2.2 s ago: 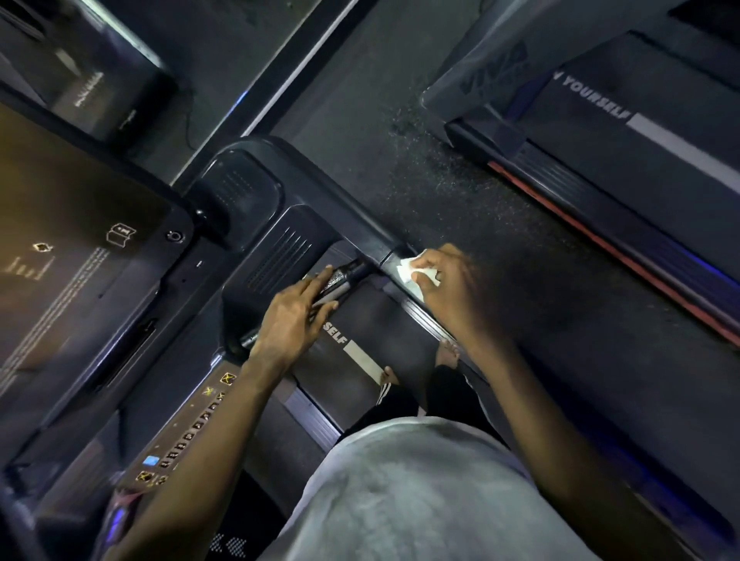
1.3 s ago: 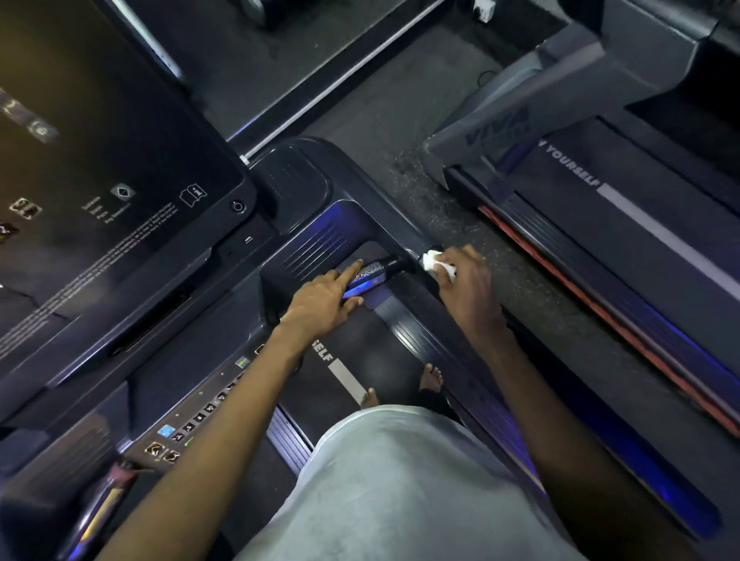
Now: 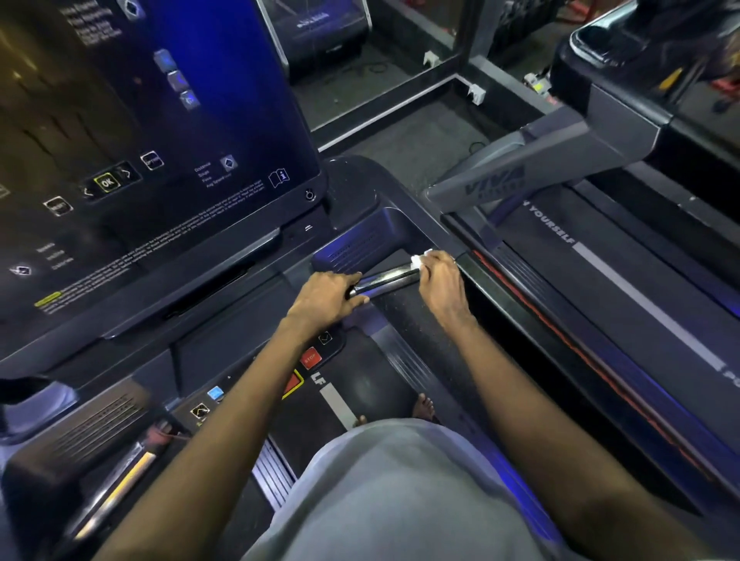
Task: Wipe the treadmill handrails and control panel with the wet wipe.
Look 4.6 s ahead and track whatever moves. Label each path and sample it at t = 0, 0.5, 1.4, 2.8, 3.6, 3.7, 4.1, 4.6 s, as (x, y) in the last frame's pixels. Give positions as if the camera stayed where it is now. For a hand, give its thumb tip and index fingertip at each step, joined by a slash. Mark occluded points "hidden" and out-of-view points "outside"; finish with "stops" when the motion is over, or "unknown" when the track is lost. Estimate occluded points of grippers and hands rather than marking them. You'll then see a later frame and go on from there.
white wet wipe: (419, 261) (412, 262) (374, 273) (378, 302) (419, 286) (424, 273) (419, 262) (416, 259)
left hand: (367, 296)/(358, 271) (351, 299)/(342, 283) (326, 320)/(311, 275) (342, 299)/(339, 281) (363, 298)/(352, 276) stops
right hand: (428, 272)/(423, 263) (413, 288)/(415, 260) (376, 321)/(370, 273) (381, 306)/(382, 299) (426, 281)/(427, 276) (426, 278)/(428, 270) (421, 280)/(418, 260) (425, 284)/(416, 264)

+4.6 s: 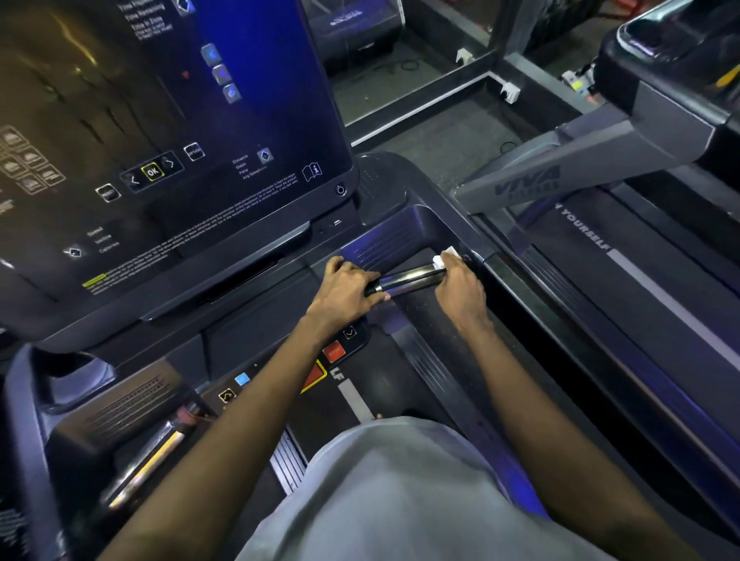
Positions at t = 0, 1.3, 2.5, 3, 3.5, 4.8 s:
white wet wipe: (444, 258) (348, 288) (304, 278) (288, 292) (239, 318) (173, 374)
left hand: (388, 294)/(377, 275) (317, 330)/(304, 306) (277, 347)/(265, 322) (252, 361)/(241, 335) (208, 390)/(184, 358) (156, 403)/(164, 378)
right hand: (452, 283)/(443, 262) (365, 303)/(346, 285) (307, 299)/(311, 290) (275, 313)/(288, 293) (234, 344)/(239, 331) (189, 392)/(174, 377)

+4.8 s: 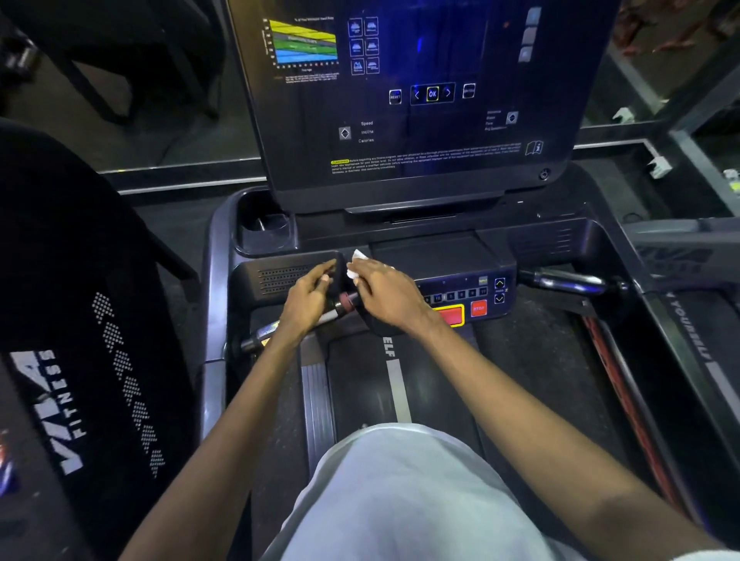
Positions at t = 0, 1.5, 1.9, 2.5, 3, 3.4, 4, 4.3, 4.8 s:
white wet wipe: (356, 263) (493, 289) (496, 303) (382, 310) (331, 298) (319, 301) (293, 310) (305, 311) (332, 322)
left hand: (330, 280)/(338, 265) (386, 306)/(383, 279) (387, 304)/(383, 278) (301, 336)/(298, 306) (290, 338)/(285, 312) (270, 344)/(262, 321) (246, 351)/(244, 332) (251, 347)/(247, 327) (252, 347)/(250, 329)
right hand: (364, 282)/(353, 266) (482, 310)/(496, 285) (496, 314)/(500, 300) (389, 318)/(382, 300) (342, 303)/(336, 296) (330, 328)/(319, 304) (305, 328)/(289, 305) (316, 323)/(304, 314) (330, 331)/(332, 326)

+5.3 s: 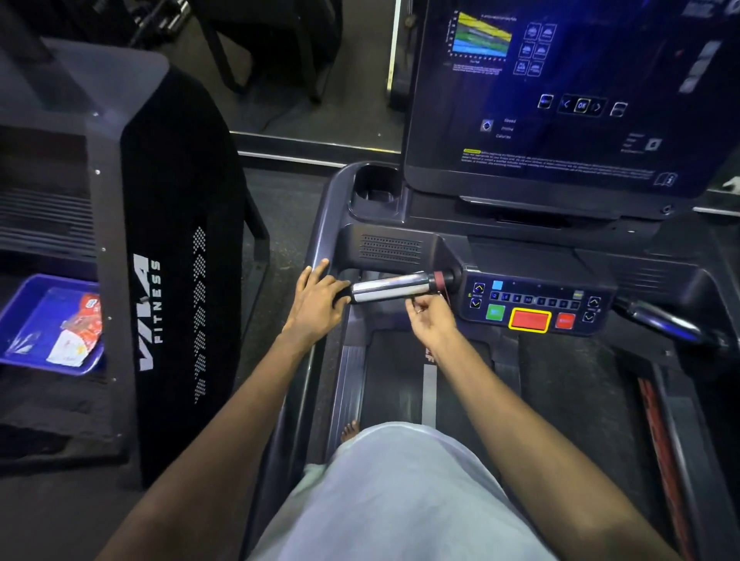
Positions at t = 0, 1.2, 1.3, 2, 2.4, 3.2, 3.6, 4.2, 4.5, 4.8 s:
white wet wipe: hidden (340, 285) (341, 285) (342, 313) (352, 325) (442, 216) (583, 21) outside stops
left hand: (346, 297)/(346, 282) (317, 294)/(321, 275) (317, 294)/(320, 274) (322, 294)/(330, 277) (328, 302)/(334, 289) (404, 213)/(403, 200) (456, 40)/(452, 3) outside outside outside
right hand: (415, 307)/(420, 291) (341, 293)/(339, 292) (350, 304)/(340, 299) (349, 316)/(353, 308) (356, 323)/(348, 315) (446, 213)/(444, 207) (587, 25)/(589, 23) outside outside outside

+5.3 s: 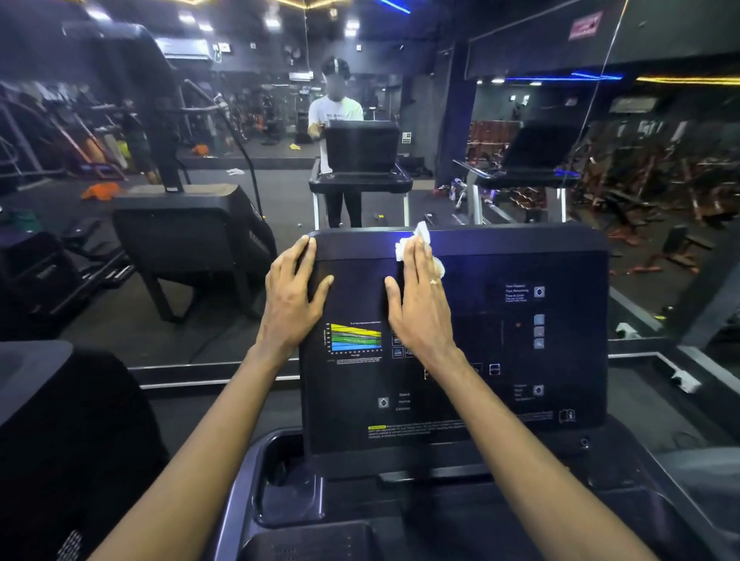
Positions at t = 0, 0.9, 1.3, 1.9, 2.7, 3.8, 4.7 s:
white wet wipe: (416, 244) (364, 239) (318, 253) (390, 240) (451, 240) (590, 245) (604, 311)
left hand: (325, 279)/(305, 242) (303, 298)/(290, 263) (289, 295)/(292, 275) (295, 289)/(290, 261) (390, 268)/(388, 235) (511, 262)/(518, 228) (543, 291)/(553, 259)
right hand: (389, 279)/(411, 243) (344, 276)/(362, 236) (301, 299)/(314, 254) (352, 268)/(387, 234) (426, 269)/(453, 235) (559, 262)/(590, 240) (575, 329)/(604, 307)

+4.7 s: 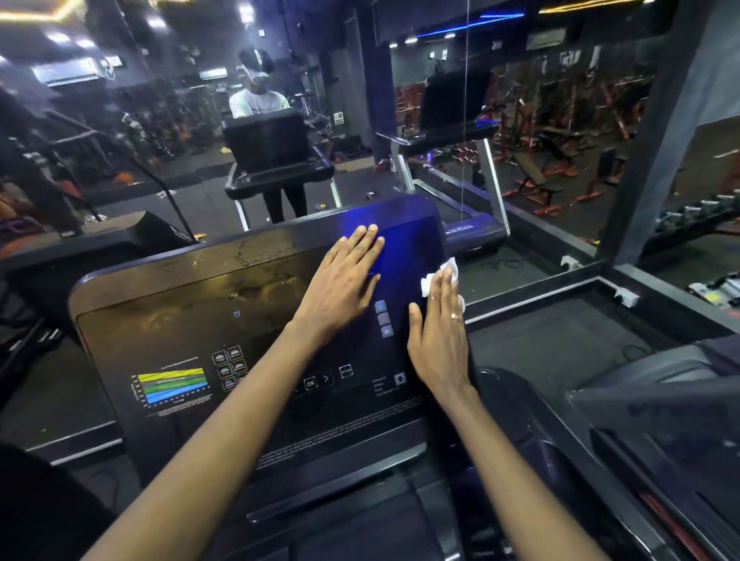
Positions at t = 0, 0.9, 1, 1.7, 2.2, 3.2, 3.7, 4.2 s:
white wet wipe: (443, 280) (464, 384) (452, 382) (426, 259) (374, 254) (415, 367) (434, 363) (338, 236)
left hand: (373, 276)/(376, 238) (383, 293)/(386, 249) (380, 295)/(384, 250) (332, 291)/(335, 242) (313, 285)/(314, 238) (309, 322)/(310, 266) (292, 322)/(285, 261) (278, 315)/(267, 253)
right hand: (418, 307)/(444, 275) (422, 396)/(460, 373) (418, 396)/(457, 375) (393, 272)/(431, 252) (343, 276)/(374, 245) (382, 374)/(425, 363) (400, 354)/(439, 347) (307, 260)/(345, 228)

